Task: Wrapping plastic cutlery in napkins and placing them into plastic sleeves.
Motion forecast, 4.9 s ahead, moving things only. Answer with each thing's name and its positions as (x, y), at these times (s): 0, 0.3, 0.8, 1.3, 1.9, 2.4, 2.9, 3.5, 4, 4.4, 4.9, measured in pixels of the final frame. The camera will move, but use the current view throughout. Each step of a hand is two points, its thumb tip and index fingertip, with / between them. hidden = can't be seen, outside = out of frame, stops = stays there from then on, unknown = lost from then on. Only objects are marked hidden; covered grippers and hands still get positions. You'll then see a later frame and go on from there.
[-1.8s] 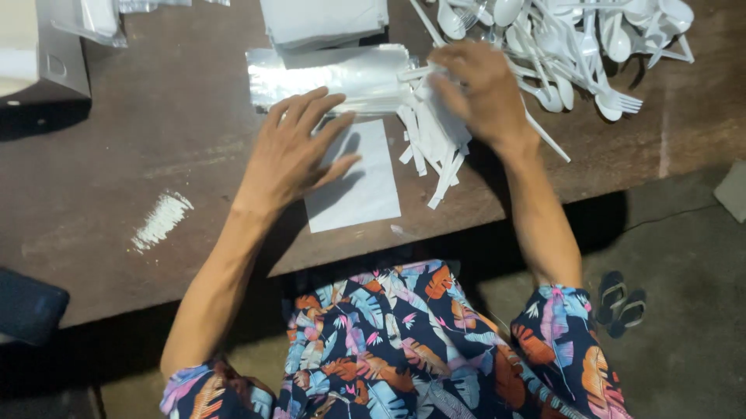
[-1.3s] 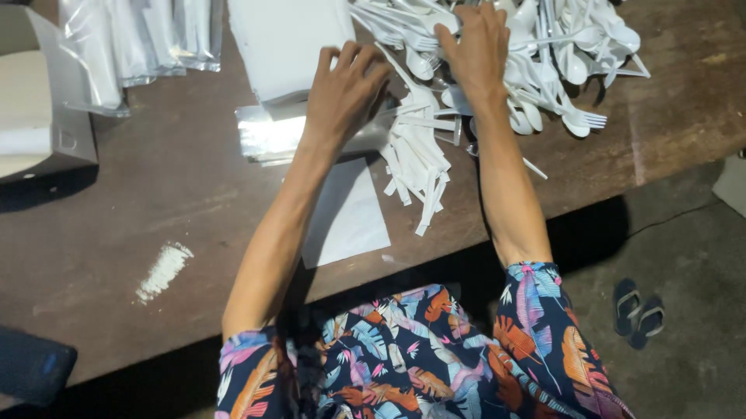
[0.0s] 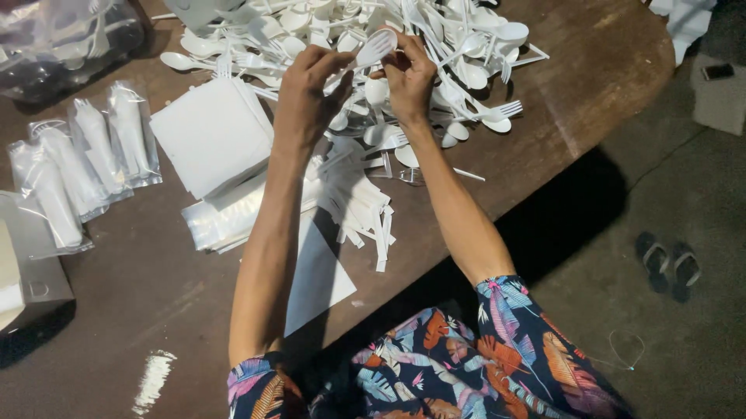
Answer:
white plastic fork and spoon pair: (364, 58) (366, 58) (365, 54) (351, 73) (309, 111) (281, 178) (265, 219) (271, 266) (276, 265) (274, 267) (285, 265)
left hand: (349, 74)/(351, 59) (359, 81)/(362, 53) (362, 74)/(358, 56) (344, 50)/(343, 41) (306, 128)/(311, 132) (275, 171)/(281, 166) (237, 202)/(228, 207) (249, 258)/(242, 267) (252, 261)/(246, 255) stops
right hand: (386, 60)/(384, 28) (386, 46)/(379, 28) (365, 53)/(362, 42) (353, 69)/(358, 45) (327, 89)/(330, 75) (278, 158)/(289, 148) (267, 228)/(260, 212) (300, 280)/(294, 261) (300, 271)/(301, 263) (289, 281)/(302, 260) (292, 229)/(295, 223)

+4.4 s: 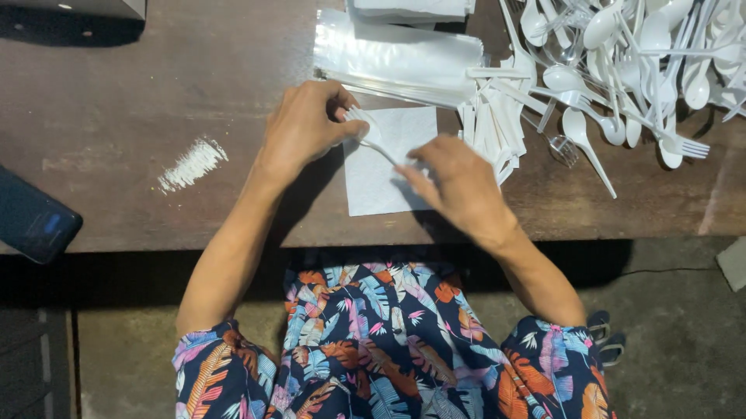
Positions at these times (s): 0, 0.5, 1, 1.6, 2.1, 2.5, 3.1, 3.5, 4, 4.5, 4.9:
white paper napkin: (389, 163) (393, 163) (384, 174) (379, 164) (388, 172) (388, 170) (392, 142) (392, 110) (389, 87) (399, 69) (420, 45)
white plastic fork and spoon pair: (382, 148) (389, 154) (380, 144) (383, 146) (382, 144) (382, 142) (392, 116) (409, 76) (400, 60) (414, 50) (441, 18)
left hand: (363, 130)/(354, 114) (363, 131)/(354, 115) (362, 131)/(352, 117) (372, 131)/(346, 90) (384, 159)/(370, 108) (380, 158)/(368, 117) (388, 136)/(393, 88) (406, 93)/(421, 19) (417, 86)/(406, 56) (418, 81)/(409, 50) (378, 50)/(377, 22)
right hand: (396, 174)/(411, 160) (424, 123)/(429, 118) (403, 169)/(407, 136) (379, 191)/(377, 175) (395, 165)/(410, 144) (395, 165)/(412, 159) (397, 156)/(401, 151) (412, 123)/(411, 118) (406, 106)/(406, 90) (412, 93)/(415, 80) (437, 64)/(436, 56)

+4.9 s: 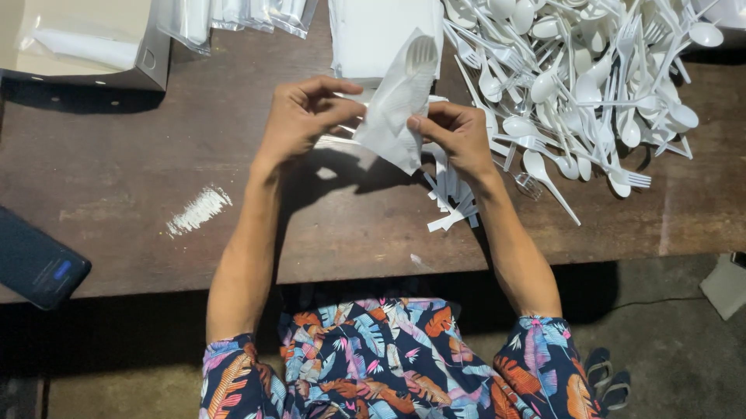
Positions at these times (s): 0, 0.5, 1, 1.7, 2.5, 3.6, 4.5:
white paper napkin: (396, 107) (386, 140) (390, 117) (390, 128) (360, 94) (393, 118) (392, 125)
white plastic fork and spoon pair: (410, 87) (396, 116) (405, 93) (387, 117) (340, 88) (386, 110) (391, 118)
left hand: (362, 112)/(360, 92) (390, 130)/(403, 108) (394, 161)/(401, 107) (394, 130)/(392, 105) (357, 84)/(349, 89) (404, 125)/(391, 99) (406, 129)/(396, 111)
right hand: (410, 121)/(409, 115) (394, 152)/(394, 141) (402, 130)/(405, 123) (390, 155)/(389, 140) (387, 135)/(392, 131) (397, 130)/(406, 134) (411, 113)/(421, 101)

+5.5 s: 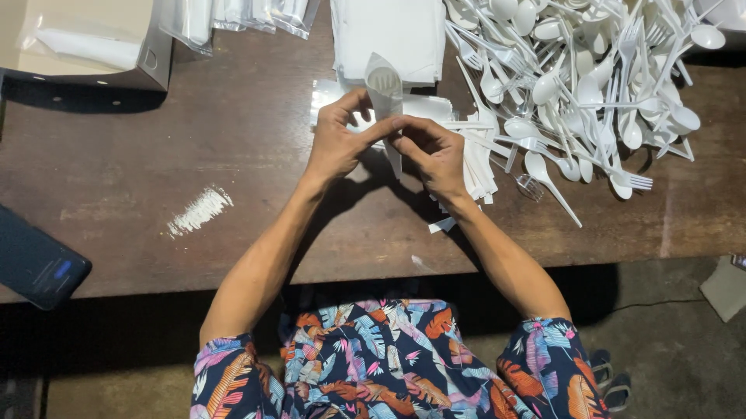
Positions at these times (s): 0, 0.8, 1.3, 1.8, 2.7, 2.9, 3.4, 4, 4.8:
white paper napkin: (387, 111) (388, 105) (403, 131) (408, 124) (447, 106) (454, 101) (461, 97) (455, 102) (428, 125)
white plastic fork and spoon pair: (387, 107) (388, 99) (408, 126) (416, 120) (454, 100) (463, 95) (469, 92) (462, 96) (432, 118)
left hand: (402, 123)/(387, 107) (406, 110)/(403, 107) (407, 145)/(400, 131) (409, 137)/(394, 113) (415, 160)/(411, 142) (407, 134)/(404, 120) (391, 134)/(391, 133) (395, 130)/(394, 126) (385, 95)/(388, 95)
right hand: (395, 137)/(397, 121) (387, 144)/(391, 128) (407, 125)/(408, 124) (412, 115)/(421, 113) (452, 94)/(456, 95) (469, 84)/(469, 89) (480, 79)/(482, 85) (469, 83)/(468, 84) (434, 112)/(432, 102)

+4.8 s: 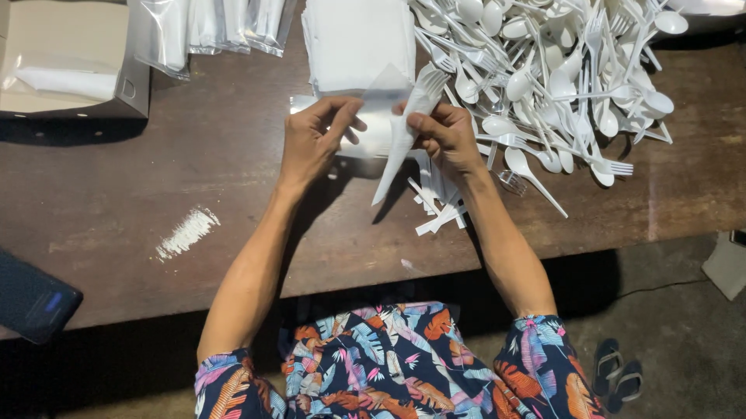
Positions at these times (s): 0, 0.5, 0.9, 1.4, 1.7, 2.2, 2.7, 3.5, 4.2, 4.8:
white paper napkin: (407, 130) (399, 136) (430, 107) (473, 87) (457, 100) (432, 109) (412, 122) (386, 137) (363, 160) (355, 169)
white plastic fork and spoon pair: (410, 123) (402, 129) (438, 101) (481, 85) (466, 98) (440, 105) (417, 117) (392, 133) (368, 155) (360, 165)
clear plastic sleeve: (364, 114) (359, 131) (351, 135) (359, 143) (357, 151) (369, 156) (370, 168) (362, 167) (359, 166) (355, 169)
left hand: (359, 104)/(363, 105) (368, 127)/(355, 106) (354, 118)/(353, 112) (369, 128)/(372, 119) (368, 125)/(367, 116) (394, 148)/(389, 131) (391, 152)/(390, 141) (388, 150)/(387, 141) (390, 146)/(386, 131) (380, 136)/(379, 124)
right hand: (412, 117)/(409, 107) (401, 127)/(400, 114) (449, 93)/(444, 90) (495, 87)/(501, 70) (477, 100)/(486, 82) (449, 104)/(451, 88) (423, 110)/(429, 99) (425, 105)/(426, 100) (402, 121)/(403, 118) (385, 142)/(390, 133)

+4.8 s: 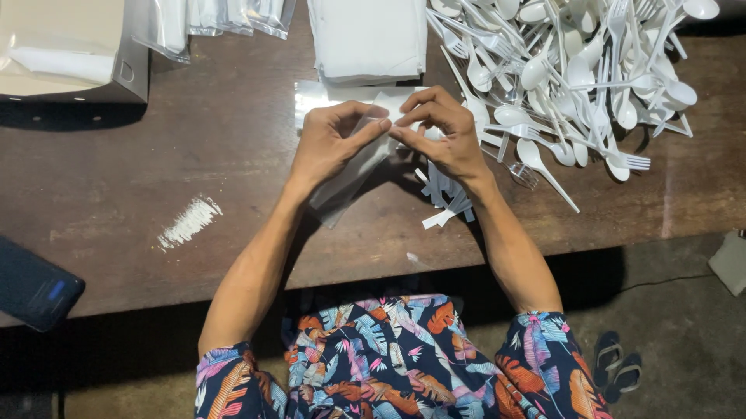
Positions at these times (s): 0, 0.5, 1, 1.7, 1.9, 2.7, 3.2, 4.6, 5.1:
white paper napkin: (361, 158) (380, 114) (393, 107) (397, 102) (394, 103) (394, 102) (384, 101) (390, 107) (408, 114)
white plastic fork and spoon pair: (366, 154) (387, 111) (399, 105) (403, 100) (400, 101) (401, 100) (392, 100) (399, 106) (415, 112)
clear plastic sleeve: (361, 158) (377, 112) (387, 109) (394, 101) (391, 102) (392, 102) (385, 98) (391, 103) (402, 113)
white paper-wrapped toothpick: hidden hidden hidden hidden hidden hidden (448, 113) (485, 70) (447, 94)
left hand: (388, 123)/(387, 111) (366, 125)/(365, 116) (362, 113)/(355, 97) (357, 111)/(341, 101) (358, 120)/(339, 86) (377, 118)/(368, 103) (367, 115)/(358, 100) (370, 122)/(362, 99) (383, 135)/(381, 114)
right hand: (393, 130)/(398, 121) (439, 89)/(443, 94) (444, 86)/(445, 88) (451, 82)/(454, 81) (447, 84)/(449, 83) (442, 88)/(462, 84) (454, 132)/(463, 129) (522, 64)/(527, 71) (469, 85)/(480, 86)

